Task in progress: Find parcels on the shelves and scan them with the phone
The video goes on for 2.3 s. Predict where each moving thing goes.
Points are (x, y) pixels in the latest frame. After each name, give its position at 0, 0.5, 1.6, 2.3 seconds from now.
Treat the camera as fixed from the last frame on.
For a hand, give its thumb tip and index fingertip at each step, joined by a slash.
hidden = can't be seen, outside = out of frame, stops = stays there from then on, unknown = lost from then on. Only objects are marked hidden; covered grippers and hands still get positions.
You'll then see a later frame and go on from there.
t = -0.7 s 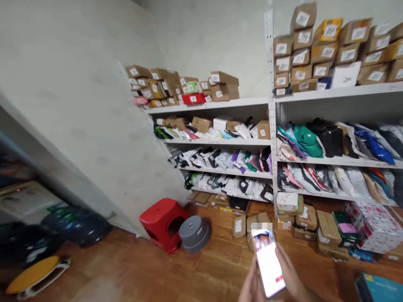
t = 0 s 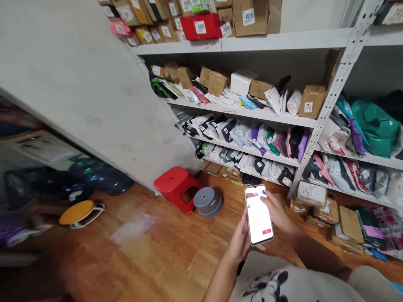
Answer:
smartphone: (258, 215) (219, 187) (206, 177) (206, 175)
left hand: (247, 214)/(251, 202) (208, 184)/(222, 181) (199, 172)/(212, 172) (195, 177)/(213, 170)
right hand: (258, 201)/(256, 197) (220, 188)/(223, 174) (203, 179)/(209, 173) (205, 181)/(209, 172)

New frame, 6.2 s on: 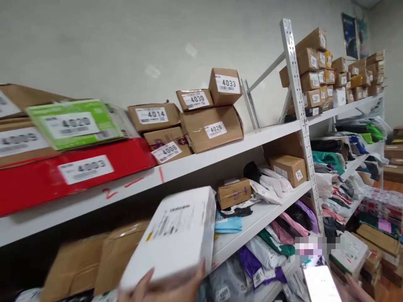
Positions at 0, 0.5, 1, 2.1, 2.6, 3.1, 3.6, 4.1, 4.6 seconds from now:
smartphone: hidden hidden (318, 274) (259, 251) (258, 251) (274, 239) (300, 232) (308, 233) (369, 226)
white foam box: (173, 237) hidden hidden (236, 223) (238, 221) (240, 220) (244, 217) (248, 223) (286, 173)

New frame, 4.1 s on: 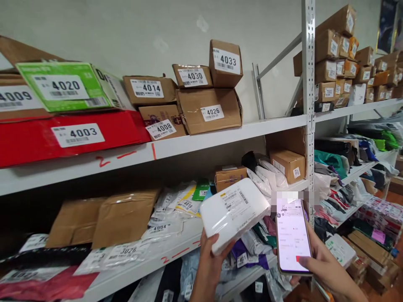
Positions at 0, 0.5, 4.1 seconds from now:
smartphone: (293, 235) (362, 241) (238, 271)
white foam box: (234, 213) (269, 171) (241, 112)
flat brown cardboard box with shipping label: (125, 217) (125, 217) (147, 207)
left hand: (217, 234)/(211, 221) (248, 185)/(242, 175) (174, 218)/(181, 196)
right hand: (296, 260)/(298, 215) (377, 259)/(364, 223) outside/(241, 251)

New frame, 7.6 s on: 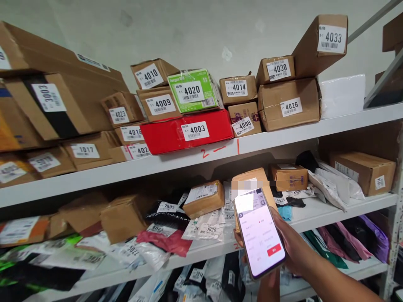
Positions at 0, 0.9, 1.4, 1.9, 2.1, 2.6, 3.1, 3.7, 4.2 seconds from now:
smartphone: (259, 232) (268, 232) (274, 229) (282, 237) (289, 240) (330, 249) (376, 261) outside outside
flat brown cardboard box with shipping label: hidden hidden (252, 194) (255, 193) (253, 199) (271, 215) (292, 216) (344, 219) (372, 222)
right hand: (271, 214)/(251, 213) (274, 250)/(262, 211) (276, 236)/(270, 210) (288, 265)/(278, 219) (296, 272)/(285, 221) (340, 285)/(330, 223) outside/(363, 228) outside outside

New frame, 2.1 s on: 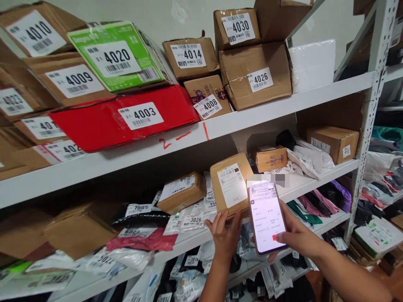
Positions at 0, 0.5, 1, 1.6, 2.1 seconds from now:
smartphone: (267, 216) (303, 216) (338, 218) (402, 212) outside
flat brown cardboard box with shipping label: (232, 185) (252, 197) (271, 194) (315, 189) (337, 187)
left hand: (236, 216)/(241, 210) (243, 231)/(256, 238) (262, 228)/(283, 239) (303, 223)/(348, 237) (324, 222)/(386, 237)
right hand: (273, 242)/(264, 199) (309, 244)/(304, 194) (359, 250)/(330, 193) outside/(382, 187) outside

